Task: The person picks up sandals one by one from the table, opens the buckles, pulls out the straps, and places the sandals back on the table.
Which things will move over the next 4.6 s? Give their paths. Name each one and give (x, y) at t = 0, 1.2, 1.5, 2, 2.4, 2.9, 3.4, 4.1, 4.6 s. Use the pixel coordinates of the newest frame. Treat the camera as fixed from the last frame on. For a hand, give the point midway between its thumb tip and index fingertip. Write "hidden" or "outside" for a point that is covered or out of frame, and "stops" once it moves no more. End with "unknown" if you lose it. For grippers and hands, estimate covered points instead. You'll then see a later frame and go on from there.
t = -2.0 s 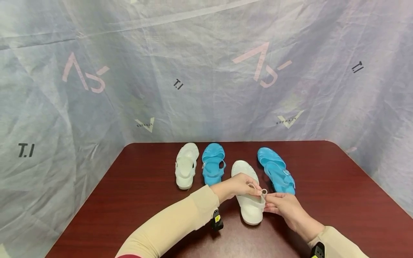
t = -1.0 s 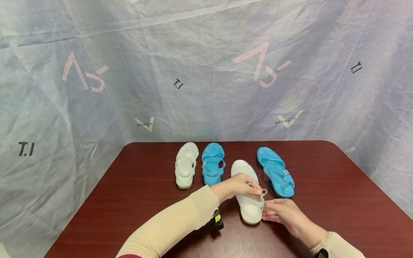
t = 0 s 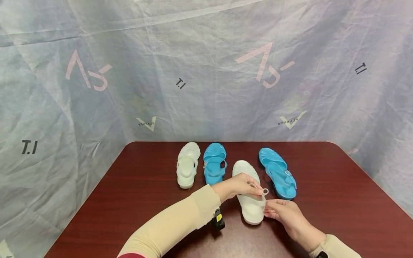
right hand: (265, 204) (266, 195) (266, 193) (267, 188) (269, 182) (266, 191) (263, 192) stops

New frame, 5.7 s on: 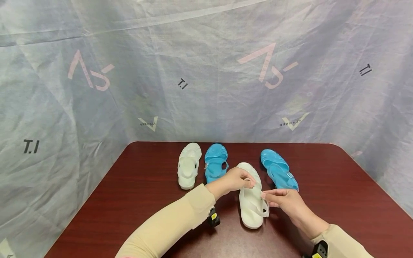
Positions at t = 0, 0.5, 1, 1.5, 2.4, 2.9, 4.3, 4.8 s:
left hand: (255, 185) (256, 188) (263, 192) (261, 193) (257, 190) (254, 189) (258, 193) (258, 193)

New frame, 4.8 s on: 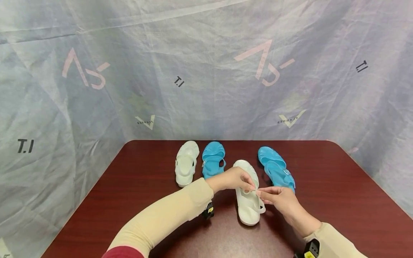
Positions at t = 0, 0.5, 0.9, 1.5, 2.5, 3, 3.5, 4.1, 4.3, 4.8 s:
white sandal: (248, 193) (248, 193) (248, 193) (247, 193) (247, 192) (247, 192) (248, 191) (247, 187) (247, 185) (247, 180)
left hand: (255, 191) (252, 188) (248, 186) (241, 174) (240, 190) (248, 203) (249, 203) (250, 200) (250, 198) (250, 193)
right hand: (258, 192) (258, 193) (259, 193) (260, 193) (259, 194) (261, 201) (258, 201) (258, 196) (258, 193) (258, 187)

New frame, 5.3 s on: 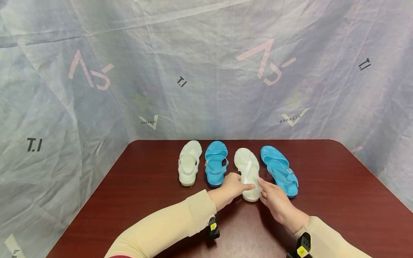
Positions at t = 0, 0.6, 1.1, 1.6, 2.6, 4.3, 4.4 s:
white sandal: (248, 174) (247, 169) (246, 166) stops
left hand: (252, 187) (251, 181) (249, 176) (248, 174) (246, 163) (280, 169) (281, 170)
right hand: (260, 181) (258, 175) (256, 172) unknown

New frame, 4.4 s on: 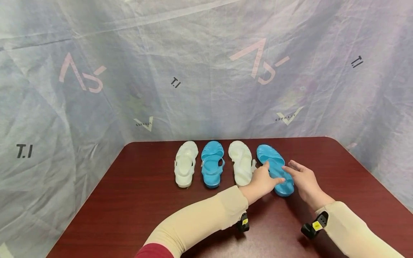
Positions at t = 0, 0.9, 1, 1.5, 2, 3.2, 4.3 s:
blue sandal: (276, 169) (275, 169) (275, 169) (276, 171) (276, 174) (277, 180) (280, 186)
left hand: (276, 169) (278, 173) (278, 173) (277, 176) (277, 178) (279, 185) (284, 193)

